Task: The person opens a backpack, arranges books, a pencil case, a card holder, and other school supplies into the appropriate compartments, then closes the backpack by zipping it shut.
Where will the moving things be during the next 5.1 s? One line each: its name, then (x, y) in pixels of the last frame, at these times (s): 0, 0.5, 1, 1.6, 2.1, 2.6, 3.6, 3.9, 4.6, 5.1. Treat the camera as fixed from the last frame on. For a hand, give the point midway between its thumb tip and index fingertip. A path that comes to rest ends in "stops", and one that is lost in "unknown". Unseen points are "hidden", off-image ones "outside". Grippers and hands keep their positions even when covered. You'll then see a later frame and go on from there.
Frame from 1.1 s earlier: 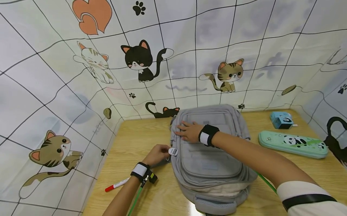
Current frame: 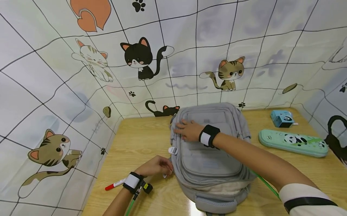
left hand: (174, 173) (176, 176) (182, 184) (178, 174) (183, 177) (184, 177) (200, 193) (198, 194) (197, 193) (194, 141)
right hand: (178, 137) (176, 149) (176, 149) (177, 181) (184, 182) (187, 183) (205, 194) (213, 194) (233, 194) (242, 184)

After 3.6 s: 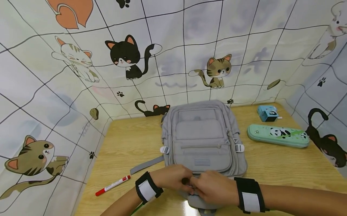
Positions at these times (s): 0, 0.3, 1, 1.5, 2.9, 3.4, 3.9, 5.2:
gray backpack: (203, 152) (204, 152) (204, 152) (203, 152) (199, 155) (202, 154) (196, 153) (193, 151)
left hand: (193, 191) (191, 192) (190, 191) (185, 140) (161, 139) (188, 124) (175, 131) unknown
right hand: (198, 191) (205, 190) (225, 189) (233, 178) (220, 126) (245, 152) (234, 136) (239, 141)

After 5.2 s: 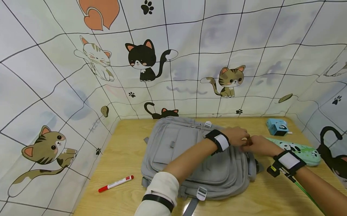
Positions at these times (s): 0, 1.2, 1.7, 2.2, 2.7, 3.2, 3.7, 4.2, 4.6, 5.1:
right hand: (247, 151) (246, 153) (240, 141) (242, 140) (242, 141) (244, 141) (244, 141) (242, 139) (216, 126) (200, 128)

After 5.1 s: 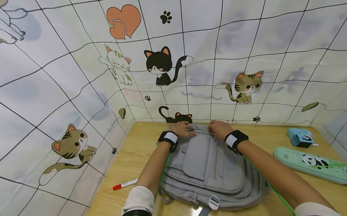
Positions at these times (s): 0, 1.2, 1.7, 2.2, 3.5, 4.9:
gray backpack: (210, 166) (213, 165) (213, 166) (214, 165) (213, 164) (221, 170)
left hand: (197, 131) (197, 131) (197, 132) (197, 132) (190, 139) (196, 147)
right hand: (213, 134) (245, 139) (253, 143) (258, 152) (240, 140) (252, 147)

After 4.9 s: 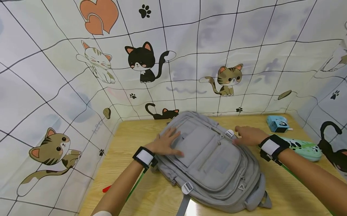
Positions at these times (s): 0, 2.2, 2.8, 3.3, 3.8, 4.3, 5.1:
right hand: (236, 137) (223, 186) (222, 190) (222, 189) (222, 190) (223, 188) (205, 184)

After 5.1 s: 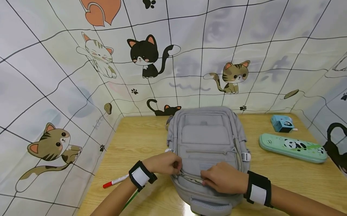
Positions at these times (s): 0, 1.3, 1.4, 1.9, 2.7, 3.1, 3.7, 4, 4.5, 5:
left hand: (181, 173) (178, 149) (179, 148) (176, 138) (183, 137) (202, 157) (200, 149) (199, 139) (197, 121) (197, 121)
right hand: (207, 184) (209, 186) (209, 187) (210, 189) (210, 185) (212, 159) (218, 143) (251, 133) (280, 145) (282, 146)

